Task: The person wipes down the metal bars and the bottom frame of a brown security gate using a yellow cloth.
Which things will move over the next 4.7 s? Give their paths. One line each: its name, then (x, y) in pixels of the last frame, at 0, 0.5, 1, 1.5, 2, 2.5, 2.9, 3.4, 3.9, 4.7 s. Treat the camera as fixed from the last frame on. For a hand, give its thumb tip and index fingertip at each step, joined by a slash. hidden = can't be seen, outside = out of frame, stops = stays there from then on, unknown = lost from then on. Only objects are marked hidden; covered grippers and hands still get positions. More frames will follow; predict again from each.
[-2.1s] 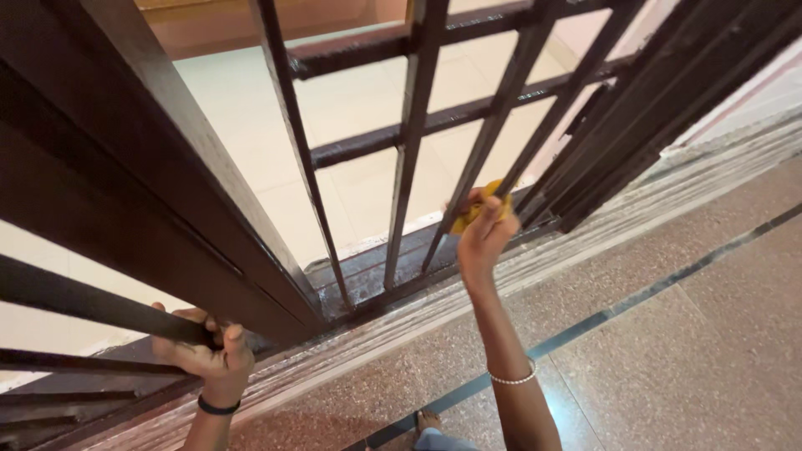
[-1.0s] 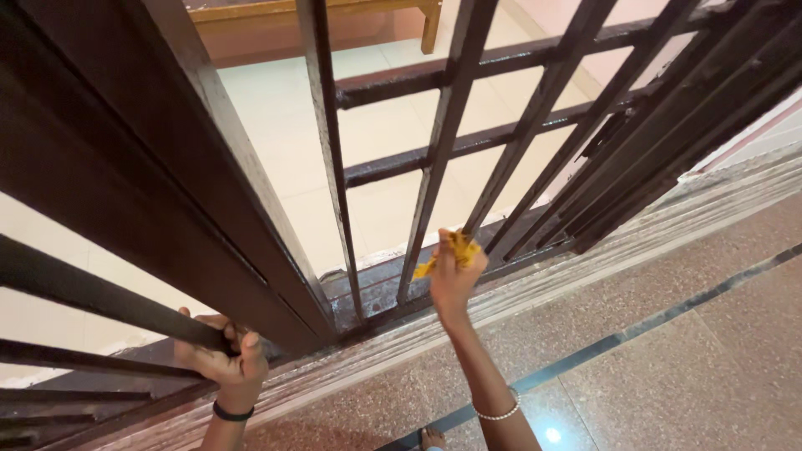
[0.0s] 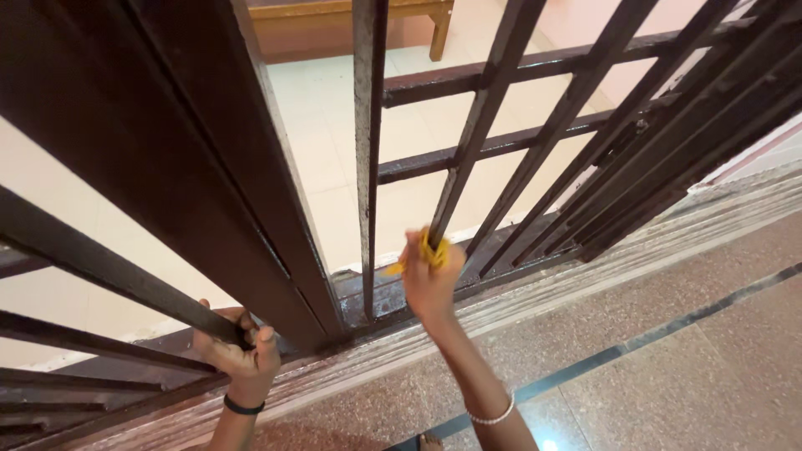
yellow cloth: (429, 254) (381, 306) (397, 290) (383, 350) (339, 229) (365, 311) (384, 253) (414, 288) (459, 219) (510, 205)
left hand: (269, 330)/(202, 309) (297, 320)/(238, 297) (313, 311)/(257, 287) (392, 355)/(389, 341) (330, 246)/(328, 243) (372, 318)/(366, 312) (374, 259)/(367, 260) (419, 298)/(415, 300) (461, 232)/(453, 232) (514, 224)/(509, 219)
right hand: (409, 230)/(408, 252) (370, 279)/(414, 254) (388, 274)/(388, 252) (406, 357)/(398, 287) (440, 324)/(444, 260) (497, 244)/(536, 214) (496, 260)/(488, 242) (501, 261)/(489, 249) (497, 259)/(488, 254) (491, 260)/(484, 255)

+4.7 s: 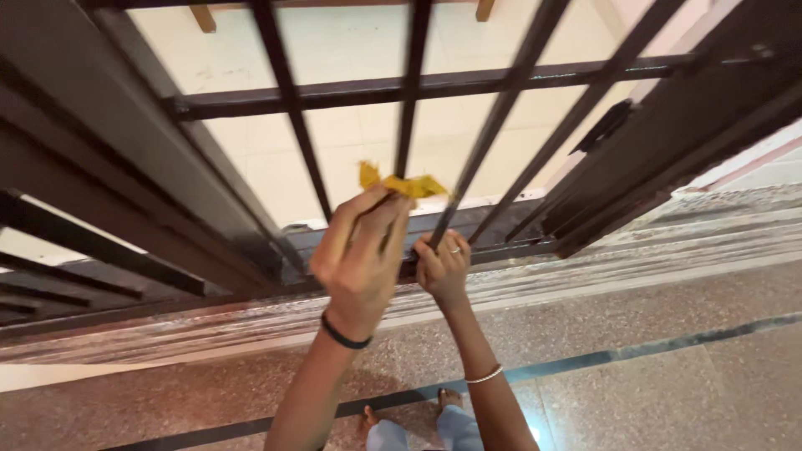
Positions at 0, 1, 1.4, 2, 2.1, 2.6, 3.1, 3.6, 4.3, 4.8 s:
yellow cloth: (401, 185) (447, 230) (512, 201) (533, 217) (536, 182) (537, 226) (541, 222) (515, 239) (514, 233) (502, 233)
left hand: (405, 208)/(394, 201) (445, 236)/(439, 235) (503, 219)/(494, 206) (519, 220)/(521, 215) (521, 207)/(527, 195) (529, 232)/(532, 217) (531, 234)/(534, 209) (523, 250)/(512, 222) (385, 279)/(385, 266) (382, 296)/(384, 282)
right hand: (424, 249)/(416, 242) (467, 296)/(466, 293) (481, 290)/(474, 300) (495, 250)/(482, 240) (512, 247)/(497, 243) (557, 236)/(549, 233) (575, 227)/(581, 211) (512, 253)/(525, 241) (502, 238)/(514, 230) (494, 237)/(502, 227)

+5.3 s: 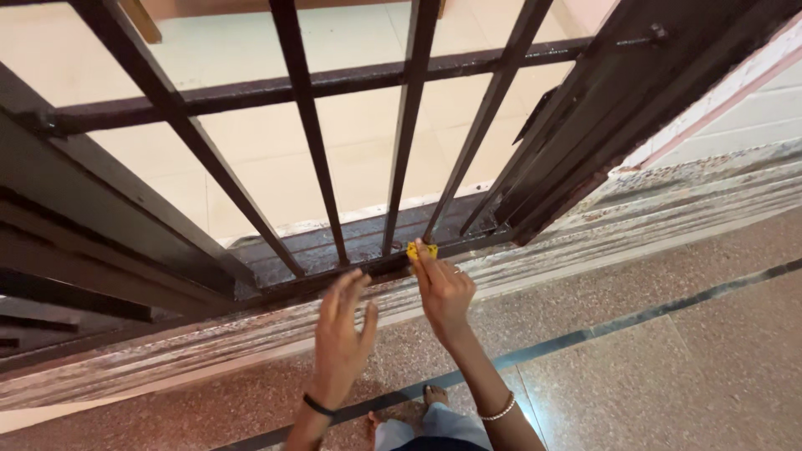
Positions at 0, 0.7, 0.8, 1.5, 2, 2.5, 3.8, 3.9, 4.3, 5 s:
yellow cloth: (421, 252) (346, 283) (340, 292) (266, 278) (297, 260) (410, 225) (253, 289) (253, 275) (321, 284) (457, 209)
left hand: (376, 302)/(366, 277) (318, 351)/(307, 324) (334, 329)/(317, 300) (272, 287)/(264, 275) (298, 300)/(294, 284) (435, 264)/(424, 250) (262, 314)/(249, 289) (259, 307)/(248, 286) (314, 295)/(302, 275) (449, 219)/(452, 201)
right hand: (415, 261)/(422, 243) (351, 290)/(350, 277) (347, 297)/(340, 289) (383, 274)/(381, 259) (415, 272)/(423, 242) (491, 256)/(479, 249) (406, 277)/(424, 237) (407, 272)/(428, 242) (424, 272)/(425, 245) (482, 261)/(474, 253)

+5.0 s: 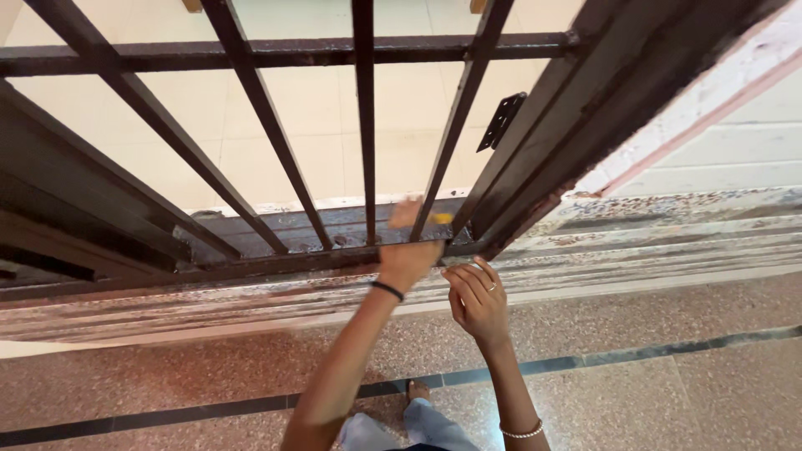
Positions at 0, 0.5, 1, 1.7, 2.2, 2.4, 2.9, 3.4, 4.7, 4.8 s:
yellow cloth: (440, 219) (433, 261) (464, 238) (460, 260) (431, 216) (417, 237) (407, 223) (346, 205) (294, 242) (226, 246)
left hand: (430, 229)/(437, 210) (434, 266)/(434, 245) (419, 297)/(418, 268) (366, 328)/(373, 311) (423, 244)/(420, 229) (415, 247)/(418, 234) (398, 231)/(393, 225) (337, 219)/(328, 204) (297, 246)/(286, 232) (243, 250)/(226, 243)
right hand: (455, 280)/(447, 271) (440, 285)/(443, 265) (470, 255)/(475, 249) (456, 268)/(463, 266) (455, 269)/(455, 238) (452, 249)/(451, 226) (429, 237)/(433, 216) (431, 215)/(434, 225) (428, 201)/(434, 225) (430, 200)/(434, 221)

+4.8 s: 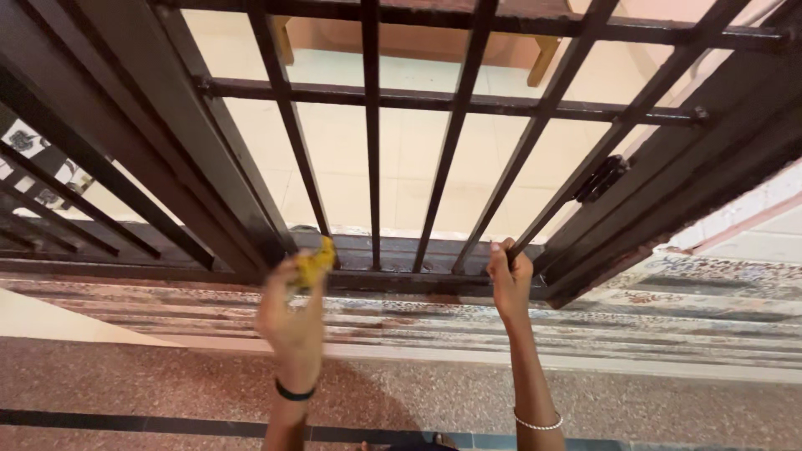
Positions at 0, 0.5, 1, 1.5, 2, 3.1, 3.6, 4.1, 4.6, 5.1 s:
yellow cloth: (315, 263) (324, 200) (333, 249) (268, 193) (307, 265) (270, 267) (246, 235) (309, 264) (354, 284) (376, 285)
left hand: (327, 269)/(315, 261) (336, 178)/(337, 171) (336, 252)/(336, 240) (277, 168)/(274, 150) (319, 249)/(319, 249) (271, 276)/(259, 264) (249, 234)/(248, 238) (306, 281)/(305, 258) (336, 301)/(346, 279) (482, 302)/(487, 296)
right hand: (496, 243)/(498, 264) (500, 242)/(501, 267) (504, 248)/(504, 274) (510, 243)/(510, 267) (515, 246)/(515, 269) (521, 246)/(520, 266) (523, 248)/(523, 264) (516, 247)/(516, 262) (514, 247)/(514, 265) (509, 243)/(508, 257)

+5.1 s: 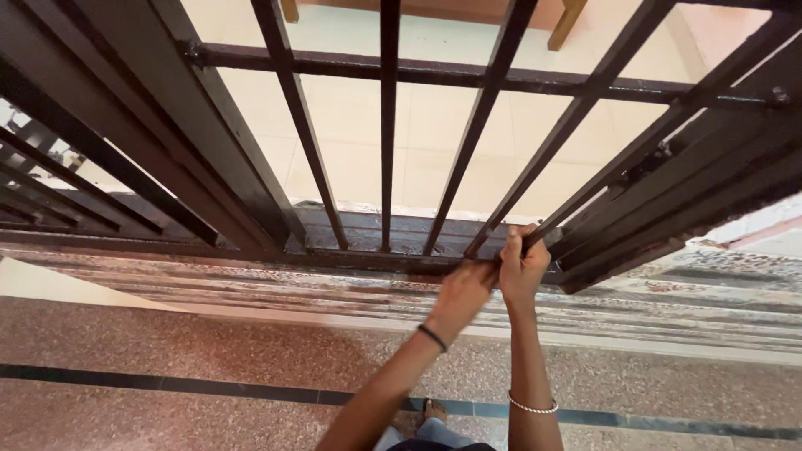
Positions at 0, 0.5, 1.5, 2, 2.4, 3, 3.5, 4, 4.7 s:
yellow cloth: (372, 265) (393, 265) (450, 268) (398, 267) (375, 265) (344, 261) (353, 262) (362, 263) (360, 278)
left hand: (480, 286)/(486, 280) (388, 275)/(393, 262) (439, 275)/(446, 265) (390, 274)/(404, 265) (460, 279)/(463, 274) (338, 283)/(352, 256) (492, 290)/(496, 281) (349, 287)/(369, 261) (353, 294)/(372, 279)
right hand: (513, 228)/(511, 243) (527, 230)/(519, 253) (530, 223)/(523, 249) (526, 229)/(524, 256) (527, 223)/(520, 248) (527, 229)/(523, 255) (520, 225)/(518, 250) (528, 229)/(522, 256) (524, 233)/(521, 258)

